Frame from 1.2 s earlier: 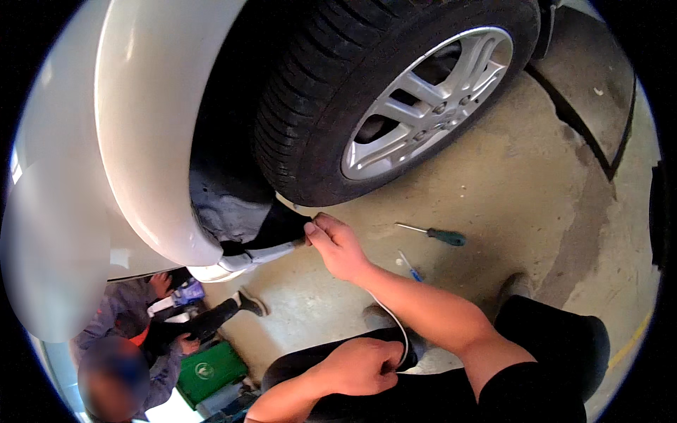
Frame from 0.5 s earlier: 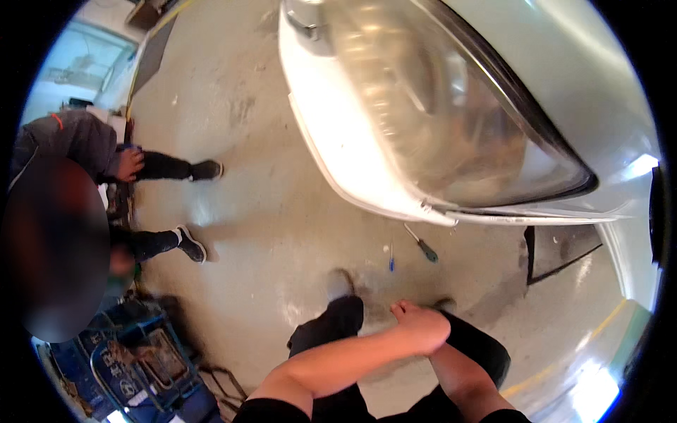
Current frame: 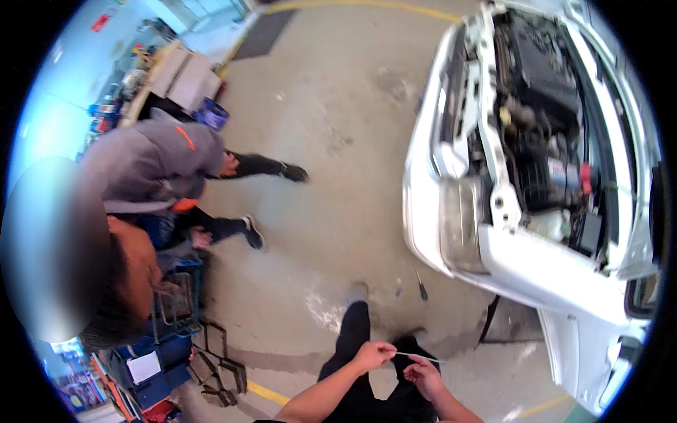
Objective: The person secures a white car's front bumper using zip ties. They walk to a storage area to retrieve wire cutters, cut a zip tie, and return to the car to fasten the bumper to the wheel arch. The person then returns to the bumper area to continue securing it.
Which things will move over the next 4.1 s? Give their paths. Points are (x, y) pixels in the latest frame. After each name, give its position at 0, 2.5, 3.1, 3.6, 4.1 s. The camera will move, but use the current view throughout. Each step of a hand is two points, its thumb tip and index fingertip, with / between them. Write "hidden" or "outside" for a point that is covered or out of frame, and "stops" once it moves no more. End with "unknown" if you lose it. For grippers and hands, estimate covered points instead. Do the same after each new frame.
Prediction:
white zip tie: (416, 356) hidden outside hidden hidden
left hand: (395, 354)/(396, 353) outside outside (162, 37)/(159, 51) outside

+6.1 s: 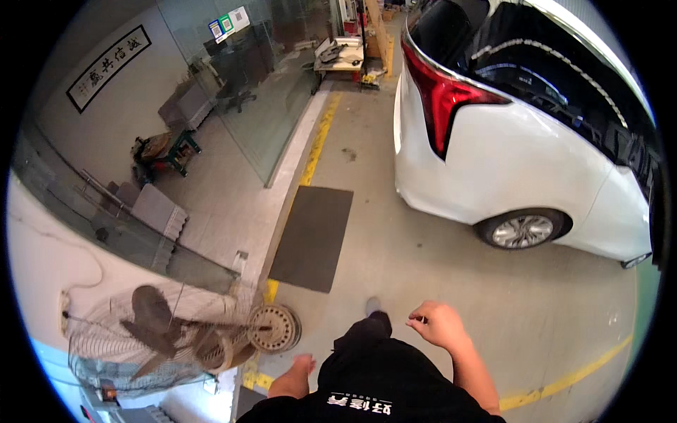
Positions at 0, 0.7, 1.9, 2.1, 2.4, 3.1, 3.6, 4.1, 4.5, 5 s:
left hand: (309, 358)/(310, 358) (299, 225)/(297, 228) (327, 73)/(326, 76) (326, 94)/(325, 97) (332, 86)/(332, 89) (390, 31)/(390, 33) (379, 48)/(379, 48) (400, 35)/(399, 36) (413, 21)/(413, 22) (413, 26)/(412, 27)
right hand: (408, 326)/(412, 321) (367, 132)/(371, 134) (369, 55)/(370, 57) (374, 43)/(375, 45) (381, 38)/(382, 40) (409, 2)/(409, 2) (427, 1)/(426, 1) outside (440, 3)/(439, 4) (437, 2)/(438, 3)

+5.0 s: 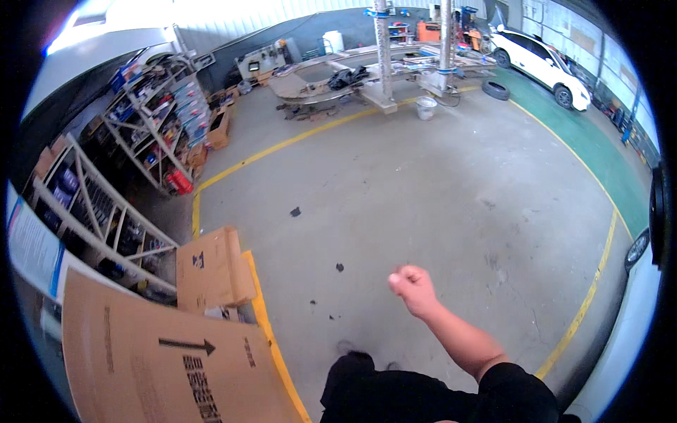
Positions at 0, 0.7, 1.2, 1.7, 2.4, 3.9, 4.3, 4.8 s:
left hand: (312, 398)/(312, 400) (248, 217)/(249, 218) (232, 238)/(231, 241) (247, 185)/(247, 189) (258, 164)/(259, 167) (236, 121)/(237, 122) (235, 115)/(236, 116) (220, 101)/(220, 102)
right hand: (392, 277)/(403, 289) (412, 308)/(414, 309) (340, 166)/(344, 167) (299, 130)/(301, 131) (288, 113)/(289, 113) (254, 79)/(254, 80) (243, 82)/(242, 82) (261, 84)/(260, 84)

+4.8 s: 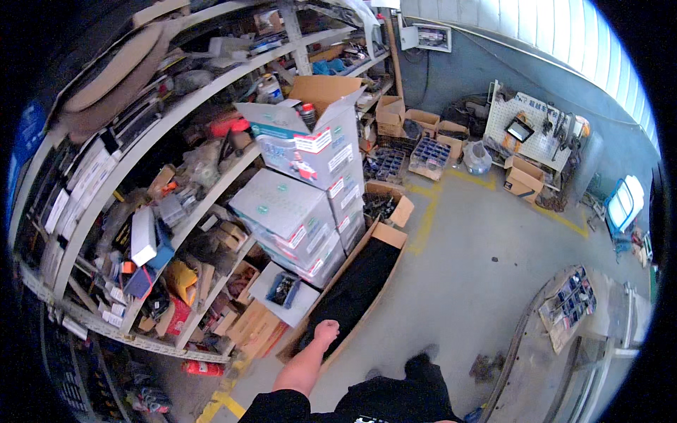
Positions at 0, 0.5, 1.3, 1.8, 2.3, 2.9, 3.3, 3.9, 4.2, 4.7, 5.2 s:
left hand: (338, 325)/(339, 326) (373, 334)/(371, 337) (416, 193)/(414, 197) (419, 212)/(418, 219) (440, 180)/(441, 184) (417, 157)/(418, 160) (428, 118)/(428, 120) (457, 143)/(457, 146) (477, 144)/(475, 146) (499, 152)/(498, 155) (562, 172)/(561, 174)
right hand: (481, 401)/(478, 405) (508, 300)/(507, 303) (523, 237)/(520, 243) (492, 171)/(491, 174) (481, 149)/(481, 149) (502, 160)/(501, 161) (500, 167)/(500, 167) (517, 175)/(515, 174) (534, 182)/(532, 182) (538, 204)/(537, 203) (565, 213)/(564, 213)

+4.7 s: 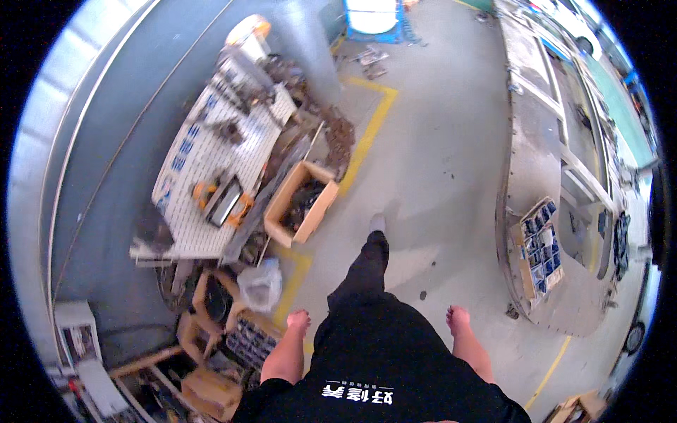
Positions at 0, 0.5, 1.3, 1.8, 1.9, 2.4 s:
left hand: (306, 312)/(309, 311) (356, 154)/(357, 155) (427, 70)/(426, 73) (422, 21)/(423, 24) (420, 11)/(420, 14) (425, 12)/(425, 14)
right hand: (452, 305)/(451, 307) (484, 251)/(482, 253) (514, 94)/(513, 99) (501, 95)/(502, 96) (497, 90)/(498, 92) (498, 46)/(498, 48)

